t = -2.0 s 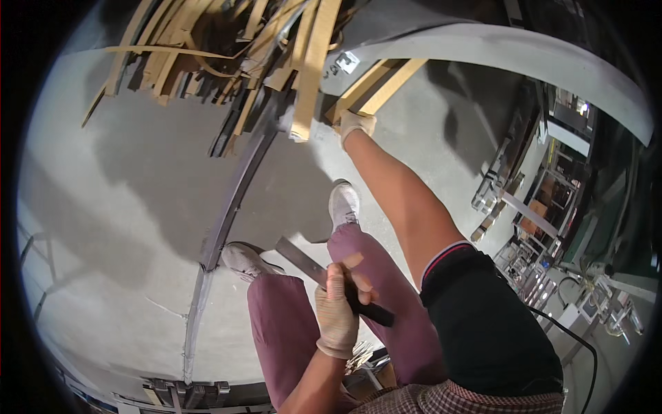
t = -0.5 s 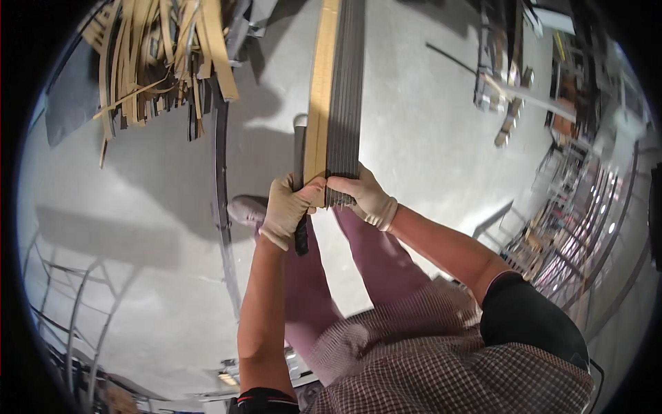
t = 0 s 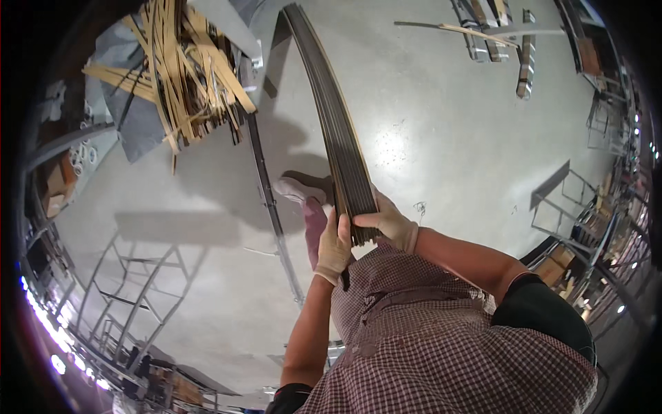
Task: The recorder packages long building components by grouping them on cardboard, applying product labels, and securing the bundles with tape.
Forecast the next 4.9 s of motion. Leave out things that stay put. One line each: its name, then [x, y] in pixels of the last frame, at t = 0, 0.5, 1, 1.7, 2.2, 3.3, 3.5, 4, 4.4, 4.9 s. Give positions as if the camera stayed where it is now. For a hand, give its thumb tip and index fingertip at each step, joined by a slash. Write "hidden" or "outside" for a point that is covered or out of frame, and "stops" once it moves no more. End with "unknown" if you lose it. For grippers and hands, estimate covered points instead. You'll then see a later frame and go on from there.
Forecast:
black-handled knife: [342, 259] [380, 287] [404, 314] [412, 313] [406, 313] [485, 289] [499, 275] [545, 299] [562, 308] [574, 314]
bundle of long tan and black strips: [333, 124] [407, 200] [448, 267] [457, 268] [455, 268] [533, 277] [547, 284] [566, 278] [581, 295] [558, 342]
left hand: [345, 217]/[335, 206] [387, 274]/[385, 273] [428, 298]/[417, 307] [438, 299]/[429, 300] [435, 299]/[425, 295] [502, 285]/[495, 297] [509, 281]/[505, 284] [572, 246]/[570, 245] [586, 286]/[586, 285] [574, 320]/[571, 320]
right hand: [356, 222]/[350, 215] [408, 285]/[399, 273] [446, 323]/[431, 316] [447, 321]/[436, 314] [446, 322]/[434, 315] [509, 314]/[503, 313] [529, 310]/[524, 307] [534, 334]/[540, 326] [543, 325]/[541, 321] [550, 331]/[545, 340]

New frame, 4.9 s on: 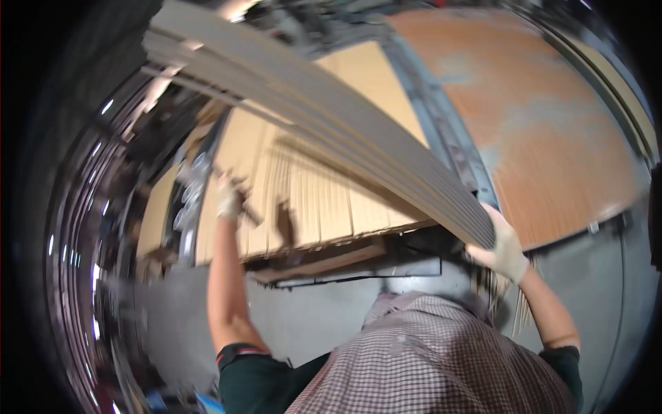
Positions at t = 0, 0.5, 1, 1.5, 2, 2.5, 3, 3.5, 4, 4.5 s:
bundle of long tan and black strips: [331, 119] [354, 163] [388, 201] [466, 209] [444, 161] [425, 110] [422, 110] [418, 113] hidden hidden
wide stack of tan-faced strips: [310, 176] [310, 176] [310, 176] [310, 176] [310, 176] [310, 176] [310, 176] [317, 139] [296, 149] [284, 157]
long square metal bar: [443, 129] [443, 129] [443, 129] [443, 129] [443, 129] [443, 129] [436, 107] [441, 109] [418, 74] [418, 74]
left hand: [226, 172]/[234, 168] [355, 201]/[376, 154] [363, 200]/[385, 165] [474, 270]/[483, 257] [474, 197]/[480, 185] [458, 174]/[445, 143] [454, 167]/[438, 137] [441, 163]/[438, 142] [360, 207]/[361, 178] [292, 213]/[292, 189]
right hand: [474, 251]/[484, 206] [433, 259]/[441, 218] [464, 338]/[486, 305] outside/[473, 410] [480, 308]/[477, 300] [463, 217]/[461, 225] [480, 221]/[477, 222] [458, 139]/[460, 133] [342, 122]/[340, 101] [294, 143]/[294, 129]

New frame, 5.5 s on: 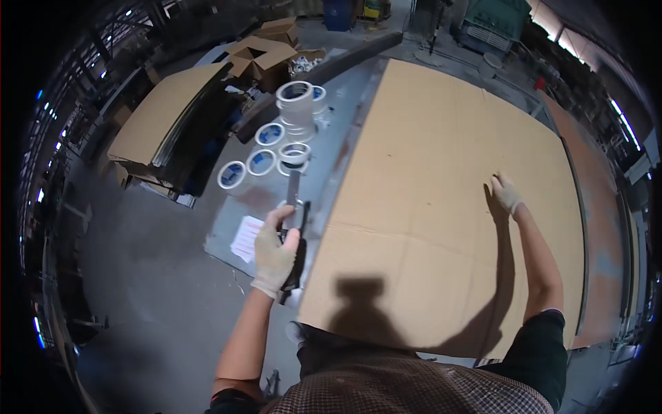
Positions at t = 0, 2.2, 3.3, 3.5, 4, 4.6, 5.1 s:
wide stack of tan-faced strips: [445, 202] [445, 202] [445, 202] [445, 202] [445, 202] [454, 208] [463, 191]
long square metal bar: [316, 75] [350, 61] [481, 94] [499, 139] stops
long square metal bar: [575, 212] [575, 212] [575, 212] [575, 212] [575, 208] [580, 251] [572, 233]
long square metal bar: [343, 155] [343, 155] [343, 155] [343, 155] [343, 155] [344, 163] [345, 136]
left hand: [300, 235]/[295, 210] [360, 43]/[363, 45] [514, 101]/[513, 112] [533, 121]/[532, 130] [565, 185]/[569, 192] [575, 224]/[577, 227] [566, 212]/[570, 212]
right hand: [492, 180]/[497, 171] [343, 62]/[342, 74] [479, 84]/[481, 107] [504, 138]/[513, 156] [432, 142]/[421, 147] [342, 138]/[322, 139] [340, 122]/[317, 121]

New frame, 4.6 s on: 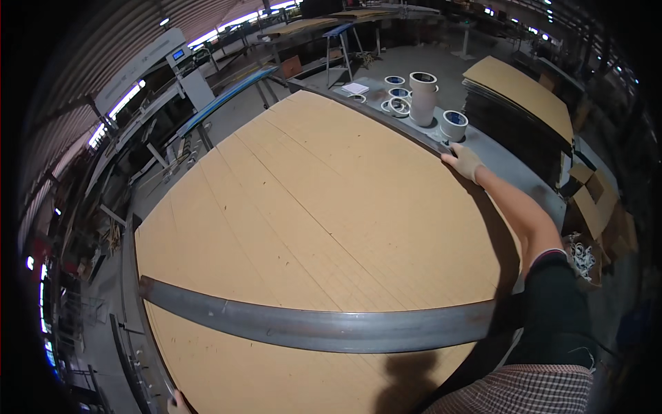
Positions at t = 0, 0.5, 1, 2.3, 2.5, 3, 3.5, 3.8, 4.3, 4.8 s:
wide stack of tan-faced strips: [321, 238] [335, 278] [424, 351] [451, 385] [451, 385] [460, 357] [400, 379] [359, 354] [344, 355] [352, 321]
long square metal bar: [326, 331] [326, 331] [326, 331] outside outside [496, 401] outside [425, 403] [407, 401] [414, 386]
long square metal bar: [153, 342] [174, 369] [190, 401] outside stops
long square metal bar: [398, 124] [425, 132] [519, 194] [491, 181] stops
left hand: [177, 391]/[175, 395] [199, 408]/outside outside unknown
right hand: [442, 156]/[451, 152] [468, 169]/[479, 162] [535, 235]/[541, 207] [614, 311]/[605, 312] [601, 313]/[597, 309] [570, 251]/[560, 251] [563, 220]/[556, 223] [553, 208]/[547, 207] [549, 201]/[541, 200] [544, 206]/[538, 207]

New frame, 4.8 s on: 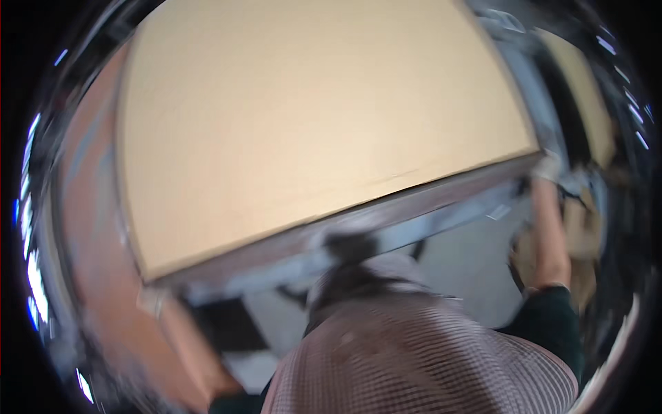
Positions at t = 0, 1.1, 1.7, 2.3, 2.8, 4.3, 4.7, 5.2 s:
wide stack of tan-faced strips: [316, 109] [312, 28] [355, 57] [378, 124] [378, 124] [333, 110] [377, 62] [377, 62]
long square metal bar: [346, 226] [448, 218] [448, 218] [399, 254] [404, 282] [368, 227] [460, 222] [529, 156]
long square metal bar: [120, 155] [115, 94] [108, 97] [113, 119] stops
long square metal bar: [507, 67] outside [460, 8] [412, 22] stops
left hand: [157, 277]/[157, 278] [117, 168]/[116, 174] [115, 200]/[125, 204] [162, 312]/[169, 306] [161, 324]/[167, 319] [143, 278]/[147, 268] [227, 309]/[235, 307] [530, 193]/[539, 165]
right hand: [543, 155]/[537, 151] [477, 41]/[487, 41] [495, 76]/[506, 77] [543, 186]/[535, 187] [551, 198]/[542, 196] [545, 159]/[532, 159] [534, 172]/[537, 176] [554, 198]/[553, 180]

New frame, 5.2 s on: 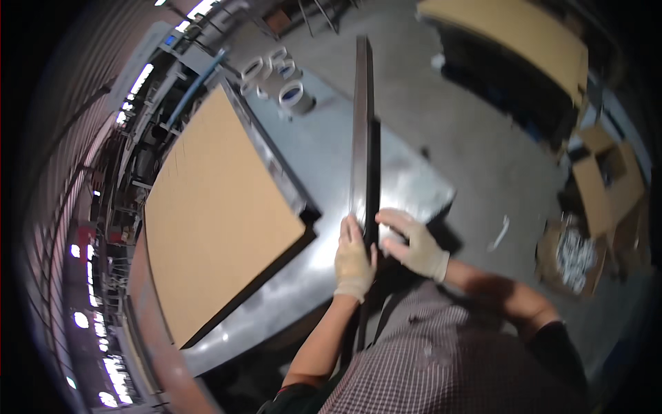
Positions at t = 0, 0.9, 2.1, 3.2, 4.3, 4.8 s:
long square metal bar: [362, 202] [332, 94] stops
stack of white paper labels: [255, 70] [255, 70] [246, 81] [214, 75] [214, 81] [209, 88]
white label with red print: hidden hidden hidden [219, 82] [219, 98] [219, 98]
white label with red print: hidden hidden hidden hidden [217, 88] [203, 109]
left hand: [370, 247]/[348, 216] [300, 57]/[287, 55] [253, 81]/[253, 90] [222, 73]/[227, 80] [220, 88]/[221, 89] [211, 92]/[216, 96]
right hand: [389, 241]/[383, 217] [486, 68]/[486, 71] [234, 79]/[232, 85] [213, 76]/[214, 89] [213, 90]/[217, 93] [195, 114]/[198, 118]

